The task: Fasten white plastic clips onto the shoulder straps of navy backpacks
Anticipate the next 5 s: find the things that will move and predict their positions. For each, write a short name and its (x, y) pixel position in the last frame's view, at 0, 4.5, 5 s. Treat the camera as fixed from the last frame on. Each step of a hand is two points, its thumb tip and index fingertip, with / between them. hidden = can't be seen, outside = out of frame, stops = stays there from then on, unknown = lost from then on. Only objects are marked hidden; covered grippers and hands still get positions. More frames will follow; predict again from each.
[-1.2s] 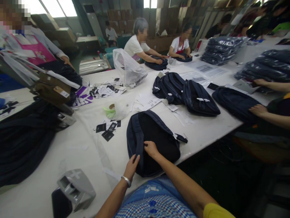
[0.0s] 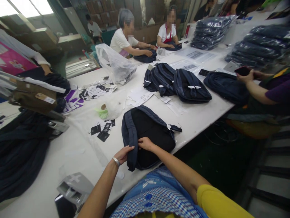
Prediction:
white plastic clip: hidden (168, 134) (145, 153)
left hand: (135, 147)/(137, 146) (152, 149)/(149, 150) (154, 147)/(149, 147)
right hand: (138, 145)/(135, 145) (172, 132)/(172, 133) (152, 150)/(151, 151)

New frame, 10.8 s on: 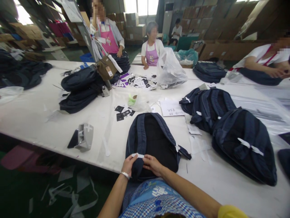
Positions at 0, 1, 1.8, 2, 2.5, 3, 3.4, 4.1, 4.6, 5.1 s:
navy backpack: (151, 144) (150, 144) (152, 144) (154, 143) (151, 143) (150, 142) (148, 143) (150, 145) (145, 149) (141, 151)
white plastic clip: (138, 156) hidden (138, 153) (138, 153) (138, 153) (138, 153) (138, 153) (138, 153) (126, 146) (122, 145)
white plastic clip: (178, 148) (176, 147) (167, 152) (168, 152) (168, 152) (168, 151) (166, 151) (165, 149) (157, 148) (162, 149)
left hand: (138, 154)/(138, 154) (147, 151)/(148, 147) (170, 147)/(168, 144) (171, 146)/(168, 146) (170, 146)/(166, 144) (169, 146)/(166, 146) (162, 144)/(160, 142) (143, 166)/(151, 158) (129, 158)/(130, 149) (126, 152)/(126, 147)
right hand: (143, 158)/(142, 158) (178, 152)/(178, 144) (176, 160)/(178, 153) (178, 160)/(177, 155) (182, 162)/(182, 157) (181, 166)/(183, 157) (173, 166)/(176, 152) (174, 161)/(169, 154) (162, 158)/(160, 151) (156, 170)/(172, 164)

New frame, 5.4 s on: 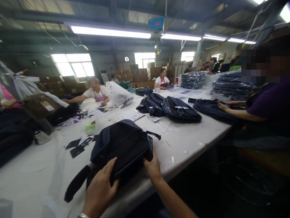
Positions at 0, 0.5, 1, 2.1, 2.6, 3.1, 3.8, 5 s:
navy backpack: (120, 151) (122, 151) (125, 151) (122, 155) (119, 159) (120, 160) (122, 159) (122, 158)
white plastic clip: (91, 165) (98, 165) (101, 164) (93, 168) (89, 169) (89, 168) (95, 154) (99, 152)
white plastic clip: (141, 133) (146, 129) (151, 129) (145, 137) (142, 142) (143, 141) (146, 139) (147, 138)
left hand: (116, 174)/(118, 157) (143, 141)/(144, 139) (148, 146)/(146, 141) (137, 186)/(142, 181) (100, 200)/(80, 202) (104, 187)/(80, 192) (114, 193)/(95, 180) (111, 183)/(90, 179)
right hand: (142, 156)/(152, 144) (146, 155)/(153, 144) (152, 145)/(149, 147) (136, 169)/(130, 157) (125, 177)/(116, 169) (125, 176)/(119, 167) (129, 164)/(129, 158) (129, 167)/(126, 160)

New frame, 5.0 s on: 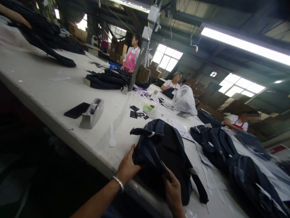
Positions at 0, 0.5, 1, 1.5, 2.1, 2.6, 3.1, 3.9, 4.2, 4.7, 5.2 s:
white plastic clip: (152, 134) (149, 135) (147, 136) (144, 141) (144, 141) (144, 141) (146, 145) (144, 151) stops
white plastic clip: (193, 171) (192, 171) (192, 171) (193, 171) (193, 171) (175, 167) (180, 167) (192, 160) (190, 158) (181, 166) (180, 165)
left hand: (144, 164)/(135, 143) (139, 159)/(137, 148) (135, 158)/(138, 151) (131, 156)/(132, 150) (148, 173)/(159, 170) unknown
right hand: (163, 173)/(162, 163) (159, 176)/(158, 165) (156, 180)/(153, 167) (150, 193)/(148, 175) (182, 190)/(179, 178) (182, 188)/(182, 177) (185, 180)/(181, 171) (207, 176)/(204, 168) (206, 176)/(204, 167) (184, 181)/(185, 172) (191, 185)/(192, 174)

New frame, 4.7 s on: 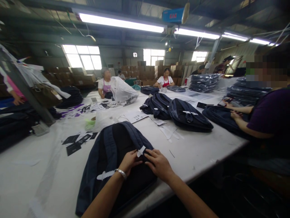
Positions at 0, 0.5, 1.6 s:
white plastic clip: (141, 151) (141, 151) (138, 158)
left hand: (142, 150)/(143, 150) (144, 142)/(144, 143) (127, 164)/(132, 158)
right hand: (148, 162)/(144, 154) (154, 157)/(151, 149) (150, 172)/(146, 159)

